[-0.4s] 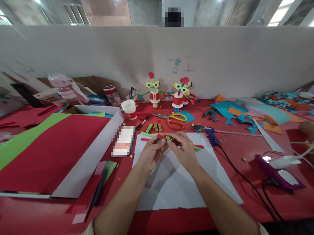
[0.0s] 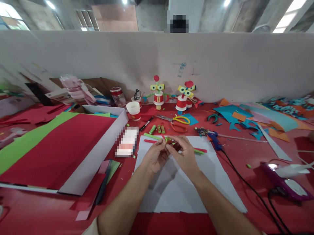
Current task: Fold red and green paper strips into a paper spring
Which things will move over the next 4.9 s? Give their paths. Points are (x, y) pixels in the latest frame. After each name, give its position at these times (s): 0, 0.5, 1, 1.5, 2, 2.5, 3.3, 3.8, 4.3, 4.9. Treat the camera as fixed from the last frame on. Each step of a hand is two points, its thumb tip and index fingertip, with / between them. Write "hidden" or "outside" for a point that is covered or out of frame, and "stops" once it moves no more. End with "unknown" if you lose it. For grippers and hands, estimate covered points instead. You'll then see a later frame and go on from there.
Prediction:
left hand: (168, 139)/(165, 142) (170, 140)/(168, 139) (172, 142)/(168, 139) (171, 141)/(166, 142) (169, 142)/(165, 142) (172, 143)/(170, 141) (172, 143)/(168, 144) (169, 141)/(166, 140) (172, 141)/(170, 142) (171, 144)/(173, 142)
right hand: (169, 145)/(168, 137) (171, 143)/(169, 137) (172, 142)/(170, 140) (171, 143)/(171, 138) (168, 147)/(170, 138) (172, 143)/(169, 139) (174, 141)/(173, 142) (170, 143)/(170, 138) (172, 141)/(171, 139) (173, 140)/(171, 140)

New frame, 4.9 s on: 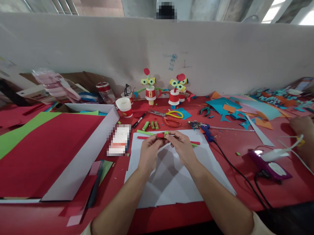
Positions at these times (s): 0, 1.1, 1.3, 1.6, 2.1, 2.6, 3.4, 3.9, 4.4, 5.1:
red and green folded paper spring: (164, 135) (163, 134) (155, 133) (149, 131) (145, 129) (147, 129) (144, 124) (143, 124) (143, 124) (145, 128)
scissors with red and yellow handles: (166, 116) (166, 116) (166, 116) (166, 116) (162, 111) (171, 134) (170, 142) (171, 143) (172, 138) (164, 115)
left hand: (164, 139)/(166, 137) (163, 137)/(160, 137) (156, 134)/(153, 134) (150, 130)/(146, 132) (148, 130)/(143, 131) (148, 130)/(143, 131) (146, 129)/(142, 129) stops
right hand: (166, 135)/(165, 135) (163, 138)/(165, 136) (159, 131)/(157, 130) (167, 119)/(166, 114) (167, 113)/(163, 107) (170, 144)/(172, 129) (173, 151)/(167, 140) (176, 151)/(167, 142) (176, 146)/(171, 137) (166, 119)/(167, 119)

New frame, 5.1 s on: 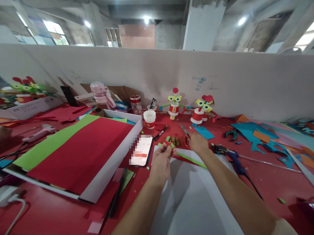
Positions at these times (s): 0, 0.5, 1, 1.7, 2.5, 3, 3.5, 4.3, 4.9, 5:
red and green folded paper spring: (171, 145) (191, 159) (182, 153) (175, 147) (177, 149) (176, 148) (176, 149) (179, 150) (186, 155) (188, 155)
blue hot glue gun: (232, 155) (230, 151) (229, 147) (214, 154) (208, 161) (205, 170) (206, 170) (228, 147) (231, 151) (231, 151)
left hand: (171, 144)/(166, 146) (193, 162)/(192, 161) (182, 154)/(177, 151) (177, 149)/(172, 146) (179, 148)/(173, 146) (179, 149)/(174, 146) (179, 148)/(175, 146) (181, 150)/(176, 149) (190, 157)/(183, 156) (189, 157)/(184, 156)

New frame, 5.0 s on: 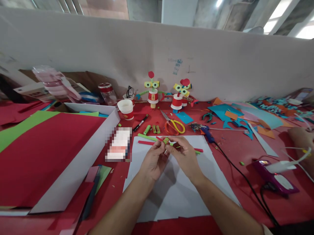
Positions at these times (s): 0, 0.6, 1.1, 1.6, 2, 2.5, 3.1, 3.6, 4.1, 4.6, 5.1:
red and green folded paper spring: (165, 140) (172, 142) (171, 142) (173, 143) (172, 143) (171, 144) (171, 145) (171, 146) (171, 143) (170, 140) (168, 141)
left hand: (167, 142)/(162, 142) (172, 145)/(170, 140) (172, 144)/(170, 141) (169, 145)/(170, 142) (171, 146)/(169, 141) (171, 144)/(170, 143) (170, 145)/(168, 142) (172, 147)/(167, 143) (169, 144)/(166, 140) (171, 144)/(169, 136) (170, 143)/(167, 138)
right hand: (167, 145)/(167, 137) (173, 146)/(171, 143) (172, 146)/(170, 142) (175, 142)/(174, 143) (174, 144)/(173, 144) (172, 144)/(172, 144) (173, 144)/(173, 145) (171, 147)/(171, 145) (171, 145)/(169, 140) (173, 144)/(175, 141) (171, 145)/(171, 146)

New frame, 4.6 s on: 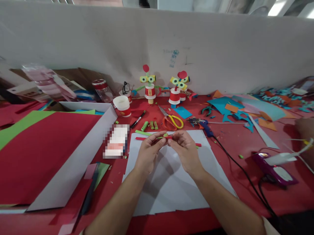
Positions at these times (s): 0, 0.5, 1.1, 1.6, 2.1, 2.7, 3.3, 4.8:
red and green folded paper spring: (166, 136) (164, 136) (164, 137) (164, 137) (164, 137) (158, 136) (148, 127) (144, 133)
blue hot glue gun: (203, 124) (203, 124) (203, 124) (203, 124) (203, 124) (194, 123) (186, 121) (166, 153)
left hand: (167, 140)/(165, 131) (166, 139)/(163, 133) (166, 139)/(163, 133) (166, 139)/(164, 134) (168, 141)/(164, 134) (157, 134)/(156, 132) (147, 131)/(144, 124) (143, 130)/(143, 122)
right hand: (169, 139)/(172, 137) (168, 141)/(168, 141) (167, 142)/(168, 143) (168, 141)/(167, 138) (169, 140)/(168, 139) unknown

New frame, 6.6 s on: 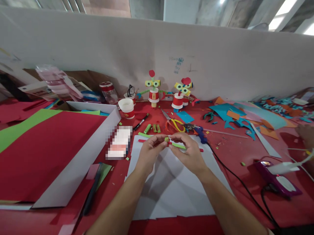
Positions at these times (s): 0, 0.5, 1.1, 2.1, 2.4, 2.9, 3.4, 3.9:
red and green folded paper spring: (167, 139) (165, 138) (160, 136) (166, 140) hidden hidden hidden hidden
blue hot glue gun: (199, 131) (199, 131) (210, 129) stops
left hand: (168, 142)/(168, 136) (167, 141)/(166, 136) (159, 136)/(157, 136) (167, 144)/(166, 136) (154, 152)/(159, 149) (153, 161)/(161, 160) (152, 169)/(162, 160) (151, 172)/(161, 163)
right hand: (171, 146)/(169, 138) (181, 138)/(180, 138) (210, 131)/(214, 131) (169, 144)/(167, 138) (174, 142)/(170, 138) (168, 149)/(162, 148) (165, 153)/(158, 153) (164, 165)/(148, 161)

